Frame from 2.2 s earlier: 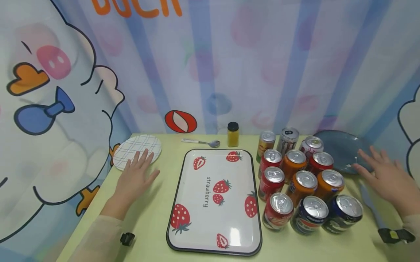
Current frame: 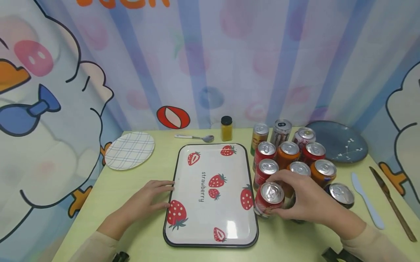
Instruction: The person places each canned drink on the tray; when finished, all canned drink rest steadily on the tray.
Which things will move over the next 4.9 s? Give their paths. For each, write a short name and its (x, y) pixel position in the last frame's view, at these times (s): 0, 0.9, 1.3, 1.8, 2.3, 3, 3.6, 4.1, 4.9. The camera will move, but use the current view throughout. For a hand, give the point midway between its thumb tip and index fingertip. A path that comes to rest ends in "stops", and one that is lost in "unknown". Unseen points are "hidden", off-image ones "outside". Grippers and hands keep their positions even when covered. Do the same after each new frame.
red cola can with blue and white base: (269, 199) (201, 159) (191, 150) (190, 151) (193, 147) stops
blue Pepsi can: (304, 203) (304, 203) (304, 203) (304, 203) (304, 203) (304, 203) (304, 203) (304, 203) (267, 196)
right hand: (264, 192) (200, 151) (192, 142) (191, 142) (197, 149) (236, 181) (280, 188) (298, 196) (265, 189)

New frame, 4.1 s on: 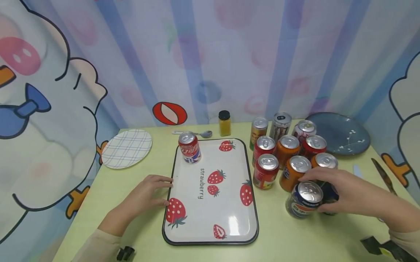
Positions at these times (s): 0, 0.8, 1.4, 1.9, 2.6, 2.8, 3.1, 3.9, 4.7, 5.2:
blue Pepsi can: (304, 199) (266, 194) (211, 178) (191, 168) (185, 165) stops
dark navy can: (330, 196) (330, 196) (330, 196) (330, 196) (330, 196) (330, 196) (330, 196) (330, 196) (334, 196) (317, 199)
right hand: (299, 192) (265, 186) (211, 168) (190, 159) (194, 159) (207, 163) (229, 172) (304, 178) (325, 186) (310, 190)

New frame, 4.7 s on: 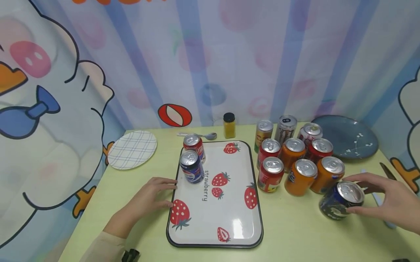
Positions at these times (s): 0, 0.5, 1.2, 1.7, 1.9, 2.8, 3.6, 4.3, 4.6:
dark navy can: (341, 200) (323, 203) (252, 198) (203, 192) (194, 188) (189, 187) stops
right hand: (332, 190) (316, 194) (248, 190) (202, 183) (193, 180) (189, 178) (246, 178) (266, 167) (266, 165)

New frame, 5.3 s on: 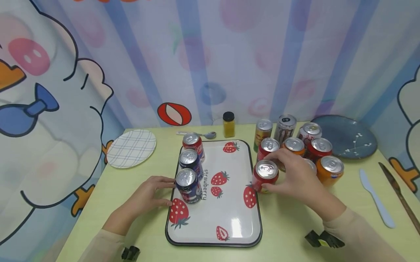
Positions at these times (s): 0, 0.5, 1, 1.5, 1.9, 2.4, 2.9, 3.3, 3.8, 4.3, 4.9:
red can with yellow label: (265, 176) (222, 202) (191, 210) (185, 213) stops
orange soda can: (309, 166) (309, 166) (309, 166) (309, 166) (309, 166) (309, 166) (309, 166) (300, 175) (289, 173) (243, 159) (217, 149)
right hand: (259, 171) (218, 193) (189, 204) (184, 207) (189, 204) (241, 177) (282, 163) (294, 169) (283, 167) (241, 153) (215, 143)

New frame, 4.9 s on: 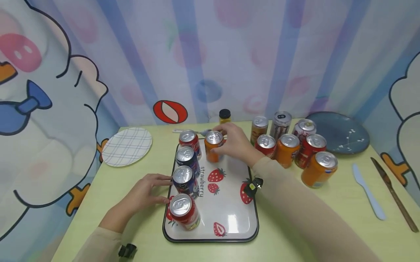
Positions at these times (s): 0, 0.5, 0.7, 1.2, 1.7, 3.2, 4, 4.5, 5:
orange soda can: (320, 170) (320, 170) (320, 170) (320, 170) (320, 170) (264, 172) (212, 163) (211, 162) (211, 160)
right hand: (212, 140) (211, 139) (221, 145) (274, 154) (310, 159) (261, 167) (211, 157) (210, 157) (232, 151)

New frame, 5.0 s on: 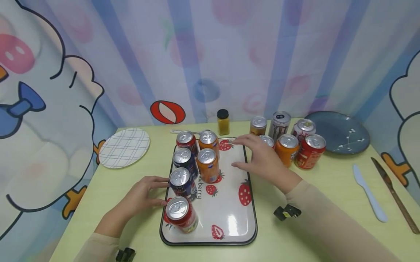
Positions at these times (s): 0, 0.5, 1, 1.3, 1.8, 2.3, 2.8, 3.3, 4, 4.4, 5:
red cola can: (266, 142) (262, 152) (262, 152) (262, 153) (248, 164) (218, 183) (210, 186) stops
orange soda can: (286, 149) (286, 149) (286, 149) (286, 149) (286, 149) (286, 149) (286, 149) (286, 149) (285, 151) (285, 152) (279, 157)
right hand: (230, 152) (257, 147) (258, 145) (258, 147) (245, 158) (215, 176) (207, 178) (226, 170) (278, 144) (280, 145) (274, 153)

